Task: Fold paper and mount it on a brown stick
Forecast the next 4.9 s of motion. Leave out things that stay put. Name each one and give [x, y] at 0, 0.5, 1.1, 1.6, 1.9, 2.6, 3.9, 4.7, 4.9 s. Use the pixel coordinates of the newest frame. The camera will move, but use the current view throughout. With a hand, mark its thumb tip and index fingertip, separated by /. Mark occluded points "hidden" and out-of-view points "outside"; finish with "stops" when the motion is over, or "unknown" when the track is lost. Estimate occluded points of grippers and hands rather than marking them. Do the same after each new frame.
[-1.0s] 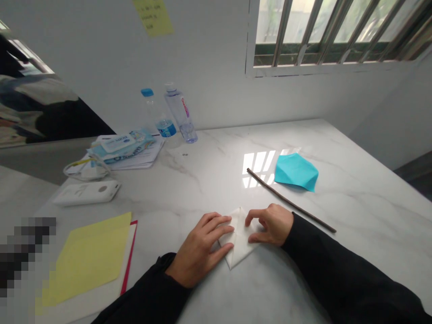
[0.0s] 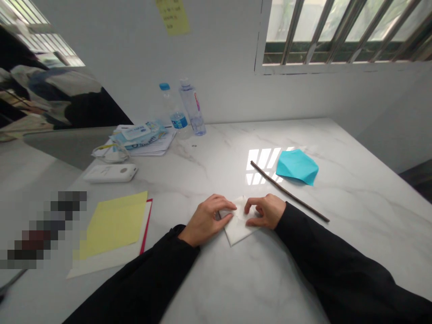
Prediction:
left hand: [231, 214]/[238, 211] [231, 217]/[237, 212] [233, 220]/[241, 219] [238, 233]/[243, 225] [241, 244]/[245, 226] [238, 239]/[245, 224] [236, 236]/[246, 224] [236, 237]/[245, 221] [236, 236]/[241, 227]
right hand: [248, 223]/[247, 214] [248, 226]/[246, 217] [249, 224]/[246, 216] [254, 212]/[251, 205] [264, 196]/[253, 196] [266, 190]/[256, 189] [247, 215]/[244, 207] [250, 224]/[244, 213] [250, 224]/[244, 212]

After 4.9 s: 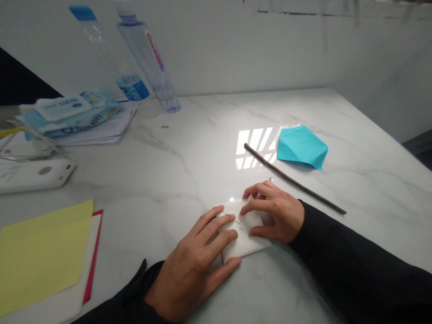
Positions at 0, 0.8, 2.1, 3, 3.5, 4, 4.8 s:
left hand: [234, 254]/[239, 241] [234, 252]/[240, 241] [230, 244]/[242, 238] [232, 246]/[248, 228] [230, 246]/[247, 225] [230, 250]/[245, 228] [241, 263]/[251, 239]
right hand: [250, 231]/[242, 216] [248, 229]/[240, 219] [249, 225]/[241, 211] [247, 229]/[239, 210] [276, 176]/[274, 176] [273, 176]/[273, 179] [248, 216]/[247, 212]

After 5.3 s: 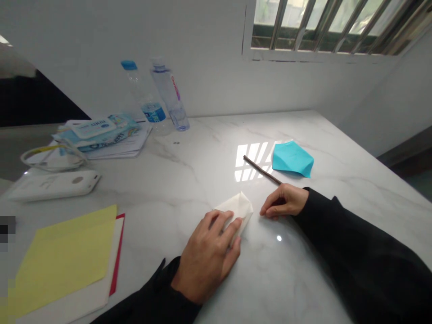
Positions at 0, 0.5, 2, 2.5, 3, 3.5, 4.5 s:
left hand: [236, 237]/[244, 220] [237, 230]/[242, 210] [239, 224]/[244, 213] [237, 220]/[245, 213] [239, 222]/[244, 213] stops
right hand: [265, 215]/[260, 214] [247, 218]/[244, 215] [242, 224]/[246, 221] [243, 220]/[245, 221] [243, 219]/[244, 219] [243, 219]/[245, 217] [245, 219]/[247, 221]

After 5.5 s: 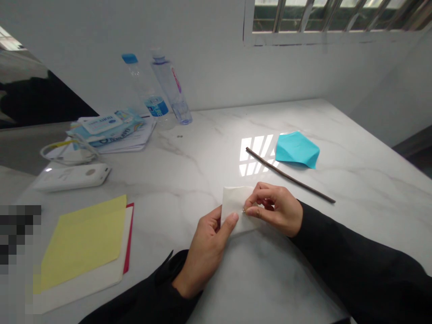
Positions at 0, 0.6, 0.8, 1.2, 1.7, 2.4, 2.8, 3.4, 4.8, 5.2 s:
white folded paper: [238, 207] [238, 206] [238, 205] [238, 205] [239, 204] [239, 203] [246, 216] [248, 237] [244, 240] [238, 215]
left hand: [243, 211]/[247, 204] [241, 210]/[247, 205] [242, 212]/[247, 206] [242, 212]/[249, 206] [243, 212]/[250, 209] [243, 212]/[249, 201] [240, 223]/[250, 208] [236, 250]/[255, 246] [239, 240]/[242, 238] [239, 220]/[233, 221]
right hand: [245, 211]/[246, 213] [247, 209]/[248, 211] [247, 208]/[248, 210] [247, 207]/[248, 210] [247, 207]/[248, 209] [247, 206]/[250, 207] [251, 205]/[252, 186] [276, 235]/[259, 242] [255, 231]/[241, 232] [243, 224]/[241, 223]

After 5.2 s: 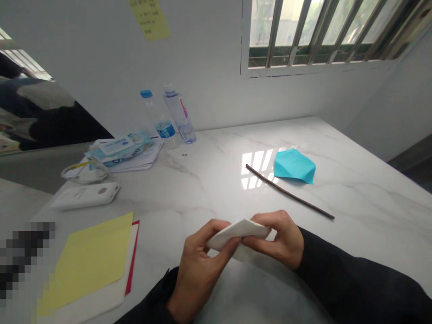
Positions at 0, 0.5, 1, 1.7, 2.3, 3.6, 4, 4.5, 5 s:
white folded paper: [240, 232] [254, 204] [313, 158] [284, 200] [278, 211] [259, 201] [282, 206] [291, 214] [291, 212]
brown stick: [288, 194] [288, 194] [293, 193] [238, 244] [248, 252] [240, 242] [233, 250] [234, 249] [215, 209]
left hand: [240, 237]/[235, 239] [222, 195]/[227, 190] [295, 198]/[300, 193] [245, 214]/[248, 214] [255, 228]/[258, 219] [247, 221]/[251, 230] [238, 214]/[250, 223] [240, 216]/[251, 212] [205, 204]/[203, 195]
right hand: [245, 242]/[242, 241] [260, 204]/[254, 197] [320, 157]/[308, 159] [286, 196]/[278, 197] [271, 204]/[268, 203] [265, 201]/[254, 199] [282, 202]/[276, 201] [282, 200]/[282, 209] [287, 202]/[282, 205]

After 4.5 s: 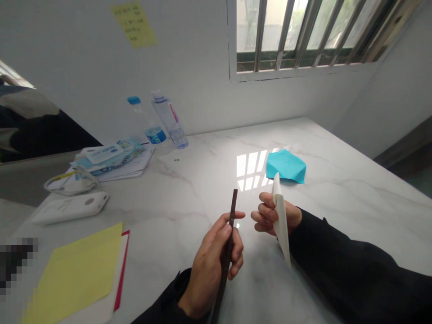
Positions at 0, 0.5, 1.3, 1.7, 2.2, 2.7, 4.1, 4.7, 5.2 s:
white folded paper: [281, 217] [281, 214] [271, 187] [265, 196] [265, 201] [266, 219] [277, 237] [265, 233] [280, 243]
brown stick: [226, 256] [203, 217] [268, 237] [243, 258] [226, 269] [216, 261] [232, 274] [236, 270] [245, 272]
left hand: [231, 222]/[243, 217] [193, 211]/[192, 202] [219, 201]/[214, 186] [242, 205]/[242, 200] [237, 228]/[230, 227] [233, 217]/[243, 226] [240, 230]/[245, 238] [242, 236]/[248, 244] [249, 249]/[255, 255]
right hand: [272, 203]/[273, 212] [276, 205]/[273, 208] [275, 191]/[270, 191] [270, 198]/[265, 199] [268, 203]/[265, 204] [266, 218]/[263, 217] [267, 222]/[265, 234] [257, 243]/[254, 237] [277, 238]/[268, 234]

